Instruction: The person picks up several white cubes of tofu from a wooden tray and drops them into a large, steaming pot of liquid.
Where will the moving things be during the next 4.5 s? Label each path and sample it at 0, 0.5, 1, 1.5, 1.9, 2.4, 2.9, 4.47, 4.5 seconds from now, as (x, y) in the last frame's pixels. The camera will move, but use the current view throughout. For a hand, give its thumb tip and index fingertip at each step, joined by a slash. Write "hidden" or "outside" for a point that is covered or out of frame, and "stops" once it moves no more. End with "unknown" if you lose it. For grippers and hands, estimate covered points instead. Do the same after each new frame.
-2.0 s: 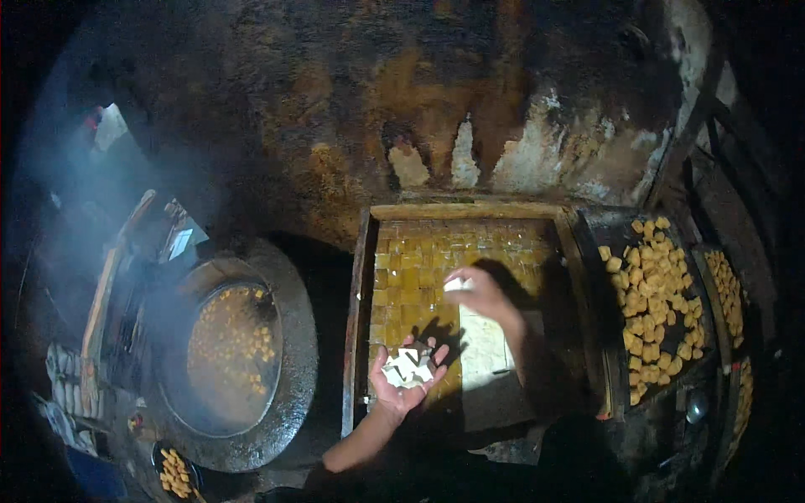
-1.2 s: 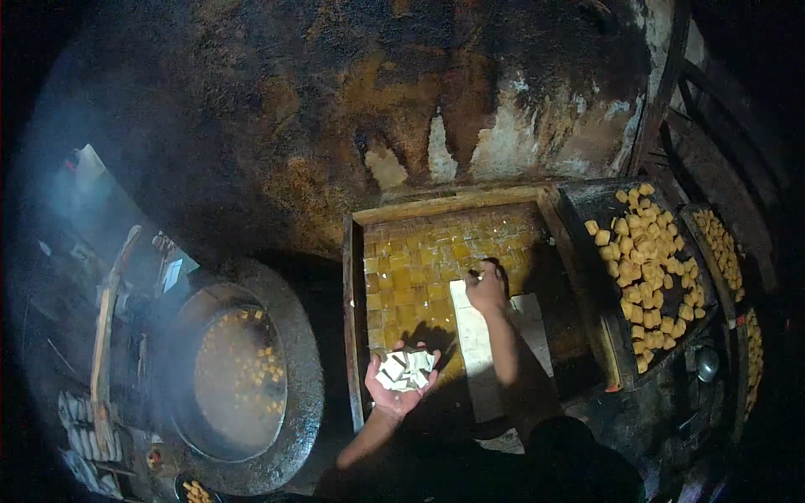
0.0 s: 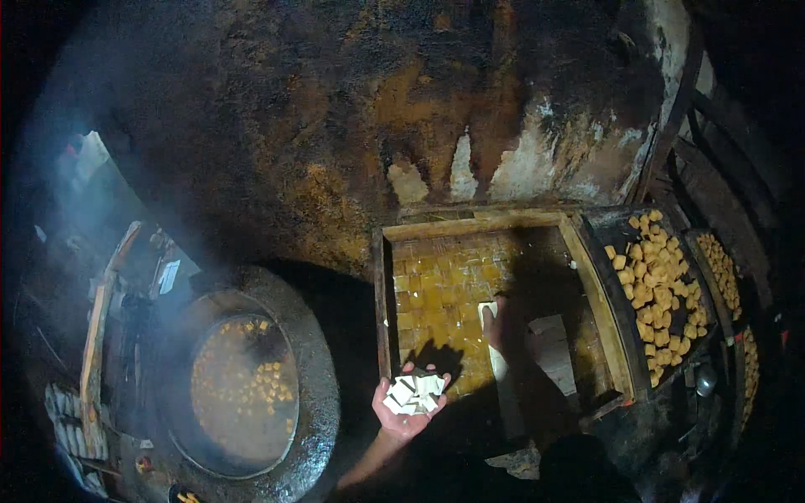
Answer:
handful of white tofu cubes: (414, 395) (398, 399) (302, 413) (278, 420) hidden hidden hidden hidden hidden
handful of white tofu cubes: (491, 314) hidden hidden hidden hidden (475, 346) (488, 344) (296, 434) (295, 432)
left hand: (383, 378)/(413, 367) (367, 385)/(392, 371) (279, 412)/(288, 394) (279, 418)/(278, 416) (349, 401)/(335, 389) (462, 343)/(481, 342) (456, 353)/(472, 352) (280, 424)/(288, 419) (278, 425)/(285, 420)
right hand: (490, 310)/(500, 300) (494, 308)/(500, 297) (503, 312)/(509, 301) (500, 306)/(505, 295) (502, 309)/(506, 298) (474, 339)/(478, 321) (503, 325)/(501, 311) (307, 409)/(294, 394) (321, 403)/(310, 389)

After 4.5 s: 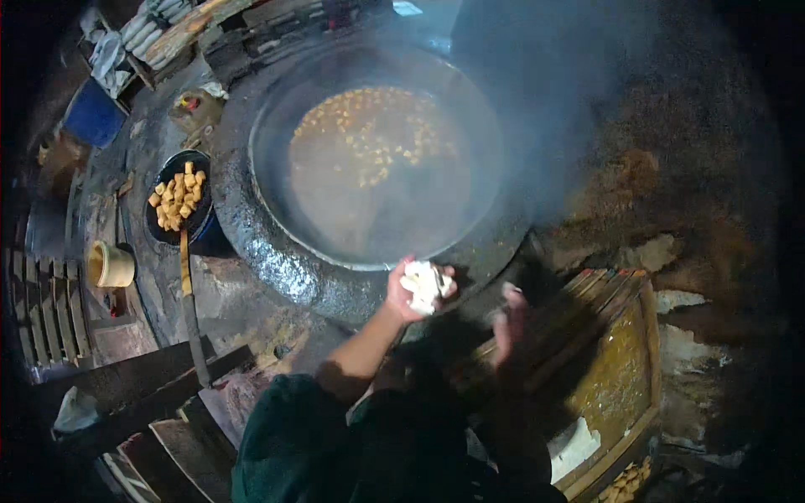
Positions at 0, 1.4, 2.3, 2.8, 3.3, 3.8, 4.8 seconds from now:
handful of white tofu cubes: hidden (583, 425) (581, 427) (576, 417) (592, 446) (567, 430) (537, 420)
left hand: (410, 253)/(434, 268) (527, 395)/(556, 363) (527, 390)/(559, 363) (527, 390)/(558, 363) (545, 402)/(572, 379) (586, 420)/(587, 430) (558, 399)/(560, 414)
right hand: (499, 315)/(508, 295) (593, 430)/(597, 432) (582, 435)/(588, 438) (582, 419)/(586, 421) (598, 435)/(598, 430) (577, 429)/(591, 421) (580, 418)/(588, 415)

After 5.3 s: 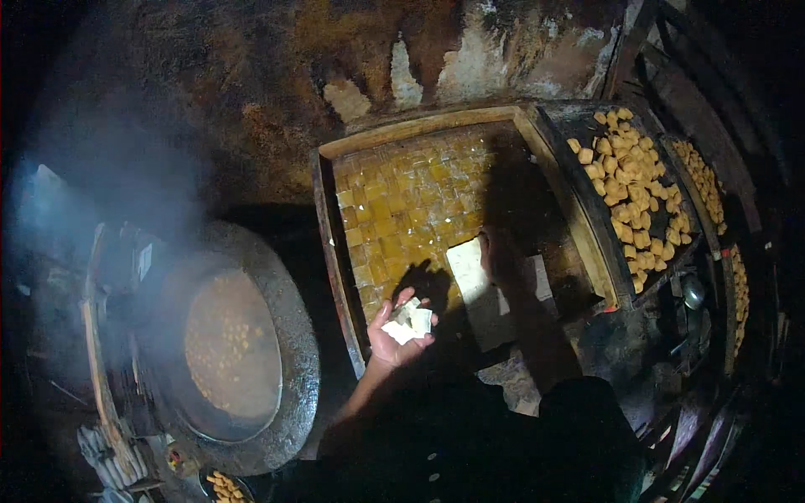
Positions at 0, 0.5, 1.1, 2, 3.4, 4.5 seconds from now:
handful of white tofu cubes: (407, 322) (385, 331) (384, 334) (364, 347) (347, 327) (284, 380)
handful of white tofu cubes: (472, 260) (472, 260) (466, 262) (446, 254) hidden (275, 410)
left hand: (383, 300)/(410, 289) (359, 312)/(386, 300) (360, 314)/(386, 302) (338, 330)/(361, 314) (327, 306)/(342, 285) (272, 378)/(275, 358)
right hand: (487, 238)/(492, 227) (484, 248)/(488, 235) (464, 251)/(474, 240) (443, 249)/(451, 226) (356, 332)/(353, 285) (308, 384)/(308, 358)

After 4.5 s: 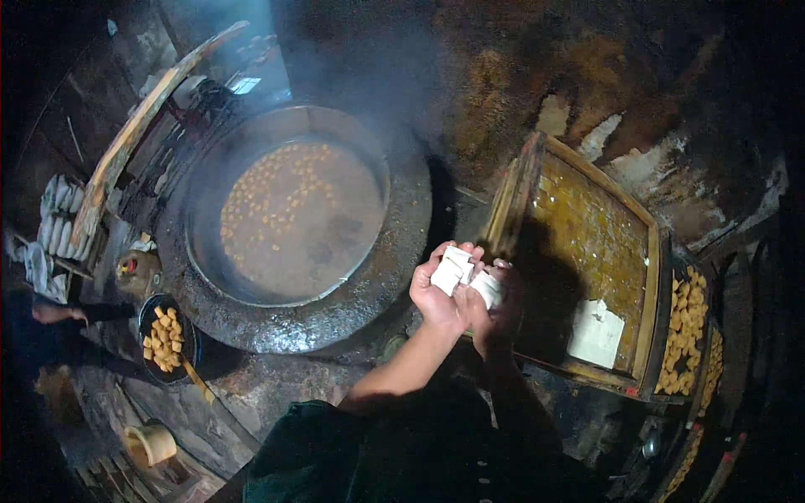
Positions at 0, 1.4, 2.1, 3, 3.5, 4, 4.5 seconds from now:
left hand: (439, 260)/(461, 245) (505, 341)/(508, 303) (516, 322)/(516, 289) (520, 322)/(523, 288) (516, 322)/(515, 291) (516, 329)/(522, 295) (512, 325)/(519, 296)
right hand: (465, 291)/(491, 268) (533, 346)/(541, 329) (585, 319)/(593, 304) (614, 322)/(617, 322) (620, 318)/(621, 324) (608, 321)/(614, 323) (608, 316)/(616, 309)

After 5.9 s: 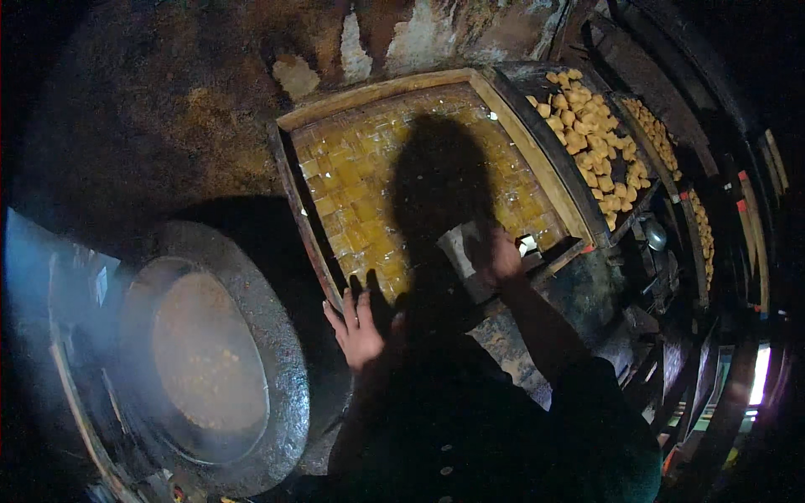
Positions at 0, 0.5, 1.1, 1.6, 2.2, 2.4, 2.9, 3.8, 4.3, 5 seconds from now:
handful of white tofu cubes: (475, 236) (493, 213) (434, 256) (413, 279) (395, 279) (384, 281) (399, 287) (393, 302) (401, 296) (422, 293)
handful of white tofu cubes: hidden hidden (519, 245) (519, 245) (519, 245) (480, 234) (477, 226) (490, 243) (503, 232) (514, 241)
left hand: (399, 315)/(366, 291) (390, 299)/(362, 273) (411, 244)/(419, 235) (393, 263)/(412, 249) (365, 270)/(391, 244) (354, 270)/(382, 246) (362, 277)/(392, 250) (355, 297)/(382, 263) (364, 291)/(393, 260) (382, 289)/(414, 257)
right hand: (477, 244)/(490, 227) (477, 220)/(477, 200) (432, 265)/(431, 234) (428, 250)/(423, 235) (436, 247)/(431, 225) (447, 262)/(441, 243) (453, 250)/(457, 238) (465, 275)/(458, 263) (473, 269)/(466, 255) (477, 267)/(472, 262)

